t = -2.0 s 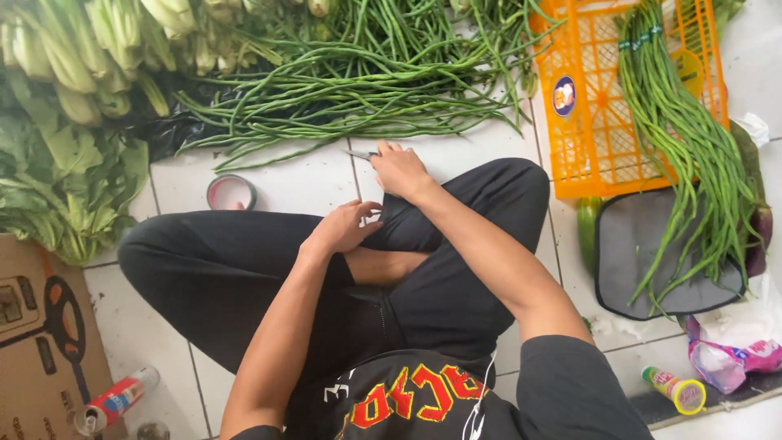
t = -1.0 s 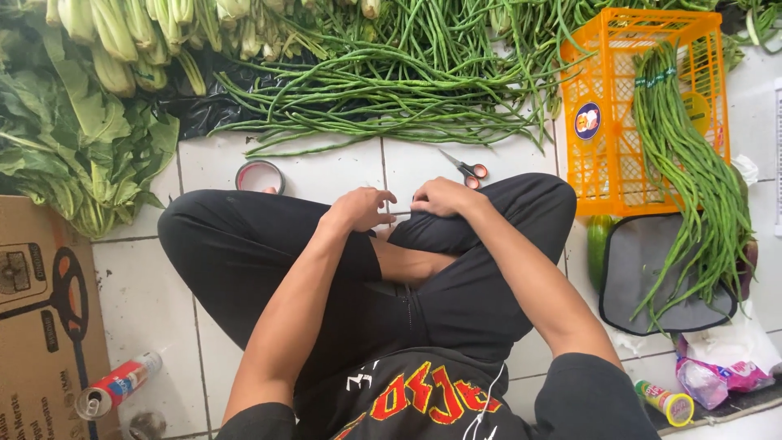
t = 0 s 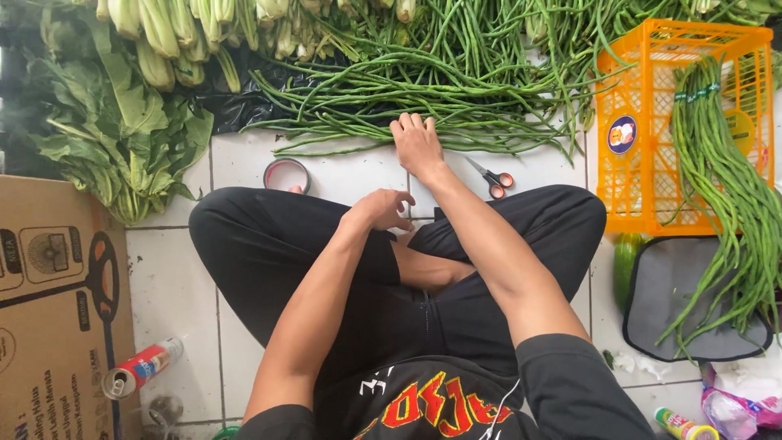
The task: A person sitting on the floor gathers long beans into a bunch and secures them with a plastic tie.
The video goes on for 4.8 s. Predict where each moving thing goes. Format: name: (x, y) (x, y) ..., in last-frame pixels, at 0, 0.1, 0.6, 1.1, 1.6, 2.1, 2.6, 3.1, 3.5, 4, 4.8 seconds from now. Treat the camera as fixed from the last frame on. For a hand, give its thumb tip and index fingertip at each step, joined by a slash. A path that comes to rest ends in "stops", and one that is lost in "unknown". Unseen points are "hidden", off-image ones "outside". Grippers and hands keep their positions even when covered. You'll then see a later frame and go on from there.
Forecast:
small bunch of long beans: (418, 125) (417, 126) (431, 124) (417, 143) (416, 146) (413, 153) (396, 179) (393, 176) (395, 179) (408, 177) (443, 164)
left hand: (409, 229)/(410, 207) (411, 226)/(412, 207) (424, 185)/(426, 168) (384, 138)/(377, 122) (360, 132)/(351, 106) (365, 133)/(355, 110) (358, 139)/(359, 146) (331, 147)/(345, 156) (335, 138)/(341, 154) (344, 134)/(362, 160) (324, 138)/(345, 171)
right hand: (402, 147)/(398, 132) (402, 144)/(399, 131) (419, 128)/(416, 117) (419, 149)/(410, 150) (424, 151)/(413, 150) (417, 157)/(411, 157) (381, 182)/(383, 179) (376, 150)/(372, 138) (379, 139)/(377, 135) (387, 201)/(385, 163) (519, 161)/(522, 152)

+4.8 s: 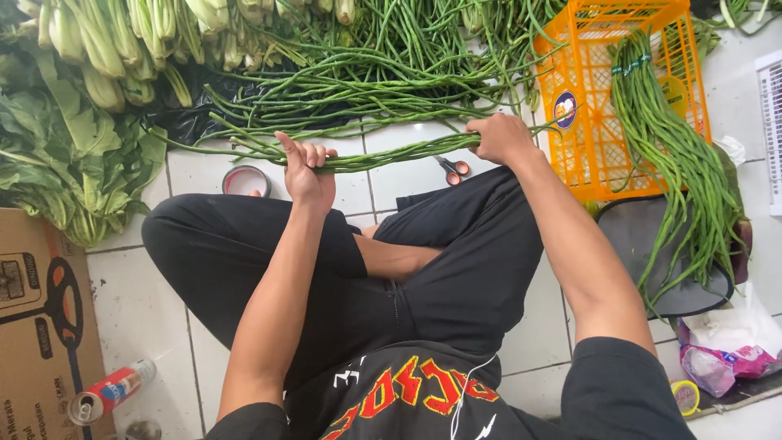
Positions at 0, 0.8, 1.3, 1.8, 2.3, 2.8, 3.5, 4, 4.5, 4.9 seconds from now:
small bunch of long beans: (397, 154) (371, 178) (368, 170) (371, 184) (369, 184) (363, 181) (357, 185) (363, 184) (366, 179) (368, 178)
left hand: (274, 137)/(299, 168) (357, 148)/(354, 138) (324, 146)/(332, 127) (351, 152)/(366, 143) (326, 142)/(340, 125) (280, 135)/(298, 125) (290, 140)/(311, 141) (301, 139)/(316, 136) (297, 139)/(310, 140) (275, 139)/(284, 129)
right hand: (472, 147)/(473, 138) (362, 189)/(360, 180) (360, 181)/(361, 176) (361, 181)/(365, 173) (362, 183)/(365, 172) (364, 189)/(365, 180) (347, 187)/(355, 174) (357, 184)/(361, 175) (357, 176)/(360, 167) (368, 166)/(370, 159)

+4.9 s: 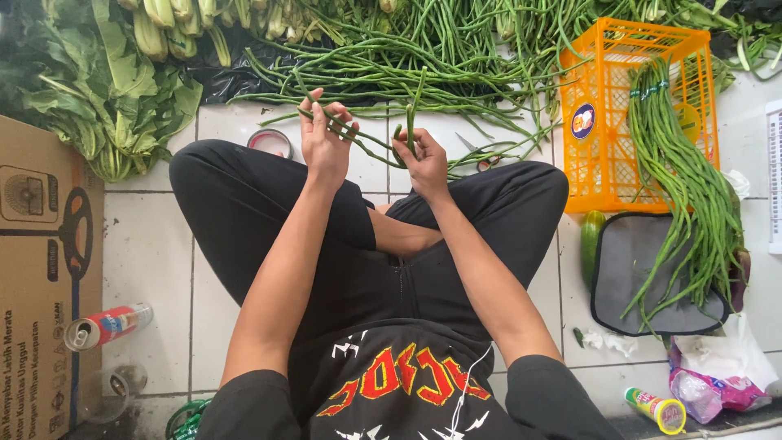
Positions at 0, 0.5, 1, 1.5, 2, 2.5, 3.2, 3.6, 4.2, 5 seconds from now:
small bunch of long beans: (393, 156) (392, 172) (391, 169) (379, 164) (376, 153) (371, 163) (409, 157) (395, 173) (387, 173) (378, 169)
left hand: (311, 105)/(320, 97) (334, 108)/(343, 95) (383, 123)/(387, 114) (349, 112)/(358, 121) (354, 111)/(363, 117) (343, 111)/(340, 134) (286, 97)/(320, 135) (315, 96)/(338, 133) (311, 99)/(338, 140) (308, 105)/(332, 132)
right hand: (395, 145)/(398, 139) (396, 148)/(399, 140) (380, 132)/(384, 124) (367, 149)/(376, 139) (369, 145)/(371, 131) (362, 174)/(372, 157) (459, 167)/(457, 150) (360, 183)/(369, 155) (373, 174)/(378, 173) (372, 173)/(381, 177)

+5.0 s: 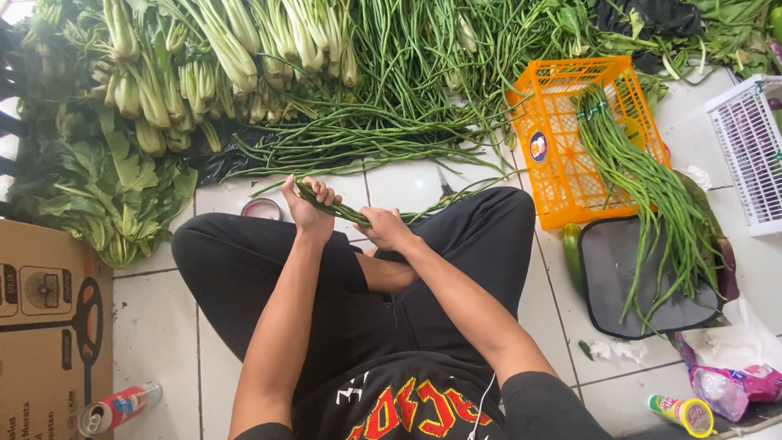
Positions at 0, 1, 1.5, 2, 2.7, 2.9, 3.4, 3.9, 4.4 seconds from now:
small bunch of long beans: (359, 219) (358, 221) (369, 211) (386, 204) (363, 212) (363, 214) (380, 193) (388, 194) (392, 200)
left hand: (288, 174)/(312, 194) (299, 178)/(309, 189) (276, 169)/(286, 199) (298, 175)/(306, 196) (356, 187)/(359, 181) (342, 184)/(353, 192) (291, 178)/(299, 207) (295, 173)/(313, 193) (301, 171)/(310, 186)
right hand: (356, 223)/(365, 226) (346, 224)/(363, 228) (384, 218)/(396, 214) (440, 203)/(442, 184) (353, 217)/(357, 208) (353, 221)/(361, 214) (439, 176)/(439, 173) (451, 189)/(448, 184) (441, 197)/(442, 180)

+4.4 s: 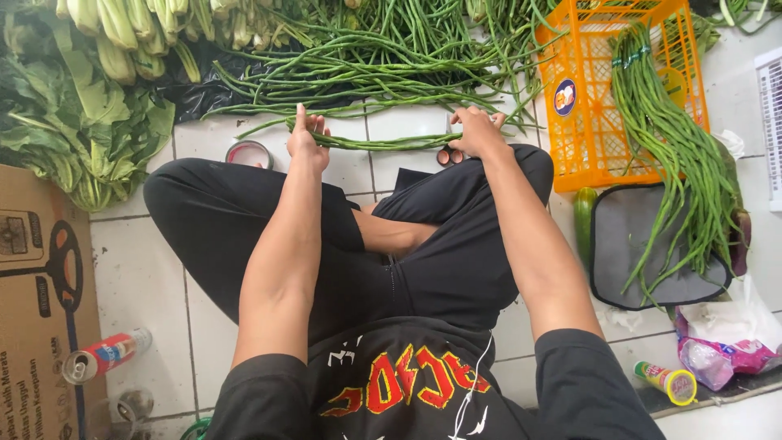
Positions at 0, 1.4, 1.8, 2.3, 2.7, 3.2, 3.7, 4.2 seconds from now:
orange-handled scissors: (448, 149) hidden (445, 156) (430, 135) (410, 111) (375, 120) stops
left hand: (296, 104)/(305, 123) (381, 159)/(392, 144) (380, 155)/(391, 144) (377, 158)/(381, 142) (363, 160)/(368, 142) (346, 155)/(352, 140) (343, 155)/(346, 144) (298, 158)/(275, 130)
right hand: (451, 144)/(455, 124) (442, 160)/(461, 154) (457, 154)/(461, 152) (445, 124)/(440, 117) (407, 118)/(408, 102) (399, 141)/(405, 122) (408, 152)/(408, 137) (410, 157)/(407, 125)

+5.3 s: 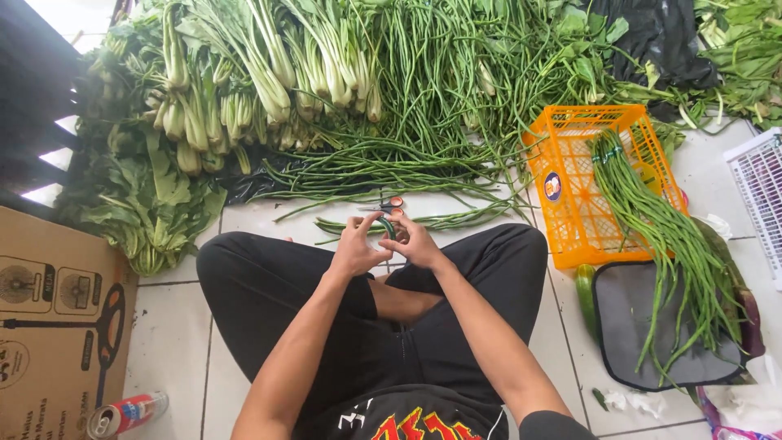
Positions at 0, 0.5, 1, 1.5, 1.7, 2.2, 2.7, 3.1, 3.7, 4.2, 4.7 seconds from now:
left hand: (389, 253)/(379, 214) (390, 249)/(375, 215) (390, 250)/(378, 220) (379, 233)/(364, 215) (384, 236)/(372, 215) (382, 238)/(370, 210) (383, 242)/(369, 210) (382, 250)/(369, 204) (389, 254)/(379, 207) (390, 246)/(381, 213) (393, 247)/(380, 214)
right hand: (382, 246)/(386, 221) (388, 237)/(391, 217) (396, 221)/(397, 211) (398, 219)/(398, 212) (401, 214)/(390, 220) (392, 223)/(388, 223) (395, 220)/(393, 214) (383, 232)/(385, 212) stops

